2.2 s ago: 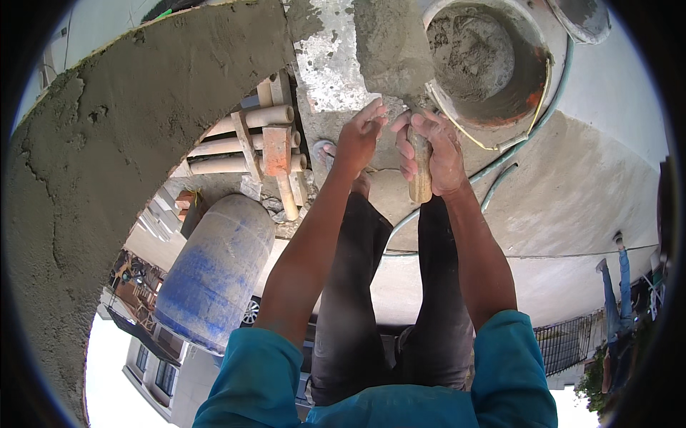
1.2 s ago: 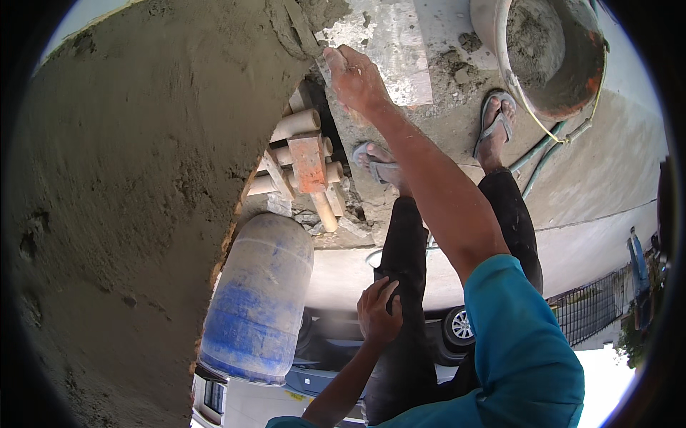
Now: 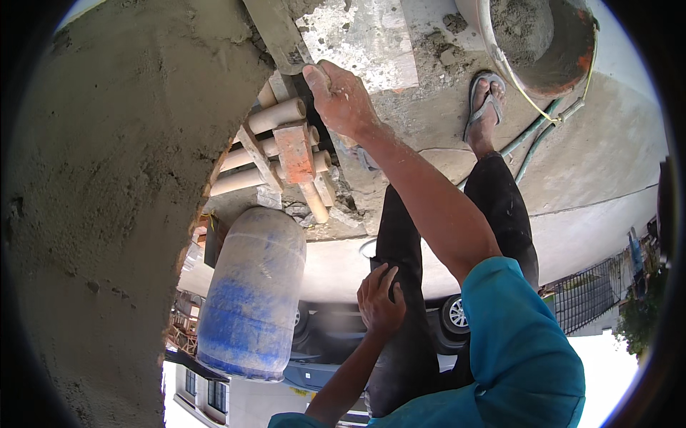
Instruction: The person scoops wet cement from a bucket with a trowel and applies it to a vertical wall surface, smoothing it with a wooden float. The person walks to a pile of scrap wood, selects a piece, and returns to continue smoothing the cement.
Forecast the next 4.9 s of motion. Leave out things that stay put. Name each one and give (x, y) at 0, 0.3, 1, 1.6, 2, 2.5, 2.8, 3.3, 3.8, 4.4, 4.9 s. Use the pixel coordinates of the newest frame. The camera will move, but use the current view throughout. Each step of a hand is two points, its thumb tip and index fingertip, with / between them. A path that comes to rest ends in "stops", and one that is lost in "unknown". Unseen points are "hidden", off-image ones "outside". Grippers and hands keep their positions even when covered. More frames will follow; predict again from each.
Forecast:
steel trowel with wooden handle: (287, 45) (260, 64) (571, 36) (547, 57) (538, 60) (562, 55) (536, 57) (565, 67) (152, 180) (217, 56) (63, 333)
bucket of wet cement: (531, 37) (531, 37) (531, 37) (566, 61) (574, 66) (567, 68) (569, 68) (543, 26) stops
left hand: (397, 286)/(395, 269) (395, 284)/(393, 267) (474, 61)/(426, 37) (543, 63)/(527, 39) (558, 80)/(548, 55) (547, 65)/(534, 39) (551, 72)/(542, 46) (451, 59)/(430, 39) (385, 282)/(378, 264) (412, 286)/(399, 268) (409, 289)/(398, 270)
right hand: (307, 72)/(314, 76) (285, 112)/(303, 116) (584, 73)/(587, 60) (563, 83)/(559, 86) (555, 82)/(551, 78) (582, 74)/(581, 74) (553, 74)/(553, 84) (585, 133)/(569, 150) (229, 338)/(259, 275) (244, 77)/(261, 135) (156, 426)/(220, 384)

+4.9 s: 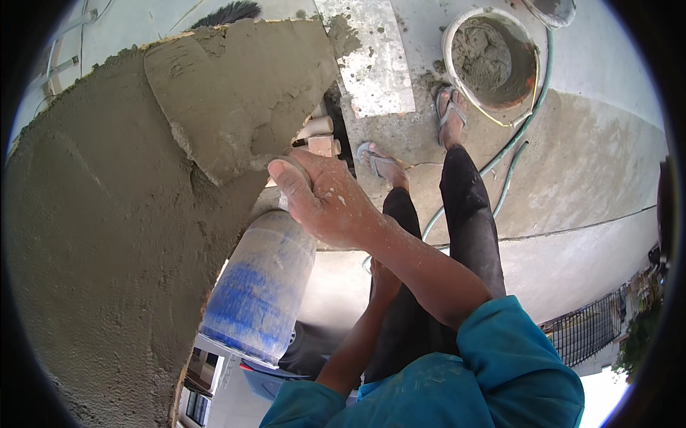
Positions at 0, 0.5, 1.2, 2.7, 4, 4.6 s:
steel trowel with wooden handle: (244, 123) (326, 83) (246, 166) (213, 135) (499, 76) (486, 83)
left hand: (404, 263)/(395, 247) (394, 255)/(384, 242) (388, 255)/(378, 243) (386, 257)/(375, 242) (396, 260)/(383, 248) (394, 251)/(410, 229)
right hand: (277, 166)/(296, 193) (342, 106)/(339, 130) (282, 223)/(301, 246) (218, 196)/(256, 249) (510, 111)/(515, 95) unknown

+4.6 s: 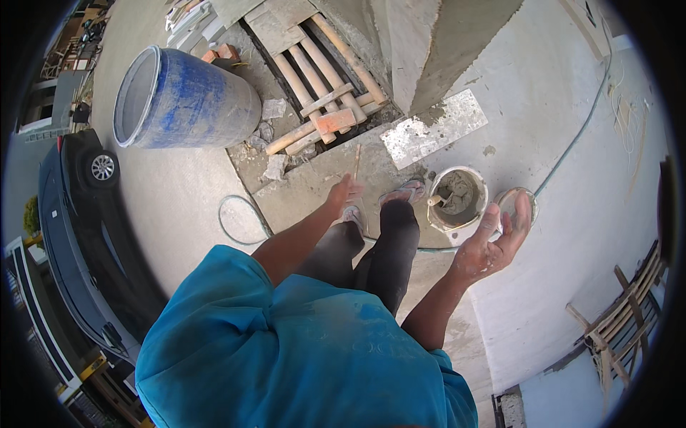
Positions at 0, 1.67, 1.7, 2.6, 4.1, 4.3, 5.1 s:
left hand: (352, 173)/(361, 182) (252, 224)/(263, 233) (250, 219)/(258, 227) (292, 194)/(289, 202) (582, 236)/(569, 235) (566, 210)/(554, 212) (619, 204)/(617, 194)
right hand: (498, 205)/(511, 189) (429, 234)/(428, 233) (425, 239)/(424, 238) (389, 317)/(389, 316) (509, 351)/(503, 351) (541, 336)/(532, 340) (638, 208)/(636, 206)

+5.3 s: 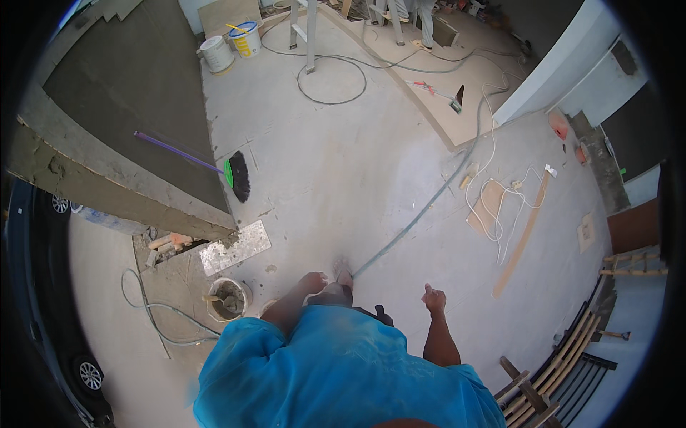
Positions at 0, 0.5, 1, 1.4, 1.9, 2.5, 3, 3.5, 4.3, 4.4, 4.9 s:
left hand: (326, 284)/(326, 279) (273, 206)/(274, 204) (258, 145)/(258, 147) (236, 139)/(236, 143) (227, 73)/(226, 76) (224, 59)/(224, 62) (207, 39)/(207, 42) (228, 34)/(227, 38) (241, 20)/(241, 23) (238, 19)/(237, 22) (252, 5)/(251, 9)
right hand: (425, 290)/(423, 297) (420, 260)/(420, 261) (362, 74)/(364, 74) (326, 77)/(331, 79) (318, 67)/(318, 67) (273, 19)/(274, 19) (283, 27)/(284, 26) (289, 13)/(289, 15) outside outside (248, 4)/(248, 3)

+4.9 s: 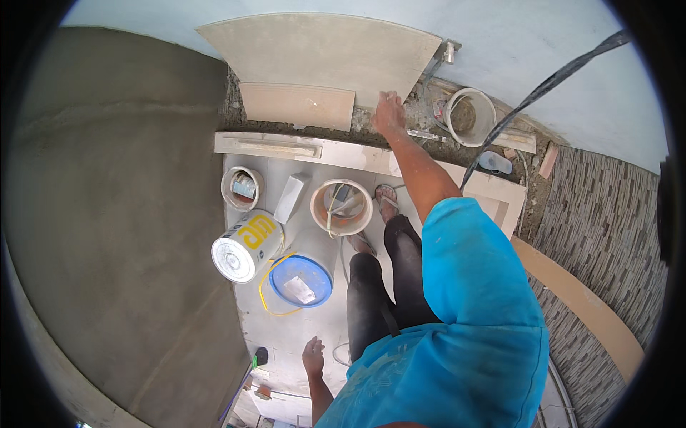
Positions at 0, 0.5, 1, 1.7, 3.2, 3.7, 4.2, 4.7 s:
large beige tile: (319, 56) (357, 70) (308, 77) (316, 90) (334, 61) stops
left hand: (319, 342)/(316, 338) (336, 360)/(335, 357) (329, 346)/(328, 343) (318, 307)/(316, 303) (295, 287)/(294, 277) (360, 248)/(358, 232) (501, 239)/(508, 222) (497, 263)/(495, 259)
right hand: (377, 112)/(381, 98) (382, 38)/(385, 18) (357, 75)/(360, 67) (352, 95)/(356, 88) (451, 277)/(448, 278) (467, 307)/(475, 298) (425, 328)/(417, 324) (299, 280)/(302, 279)

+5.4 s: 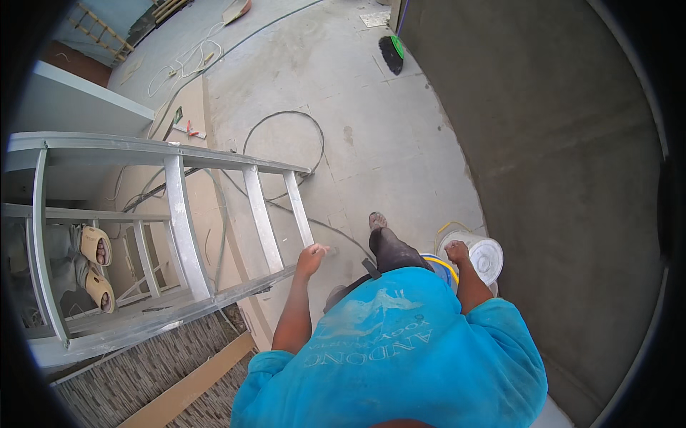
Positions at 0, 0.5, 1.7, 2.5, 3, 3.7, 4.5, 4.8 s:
left hand: (321, 249)/(323, 252) (403, 77)/(405, 65) outside outside outside outside outside outside
right hand: (446, 246)/(446, 248) (371, 126)/(367, 124) outside outside outside outside outside outside

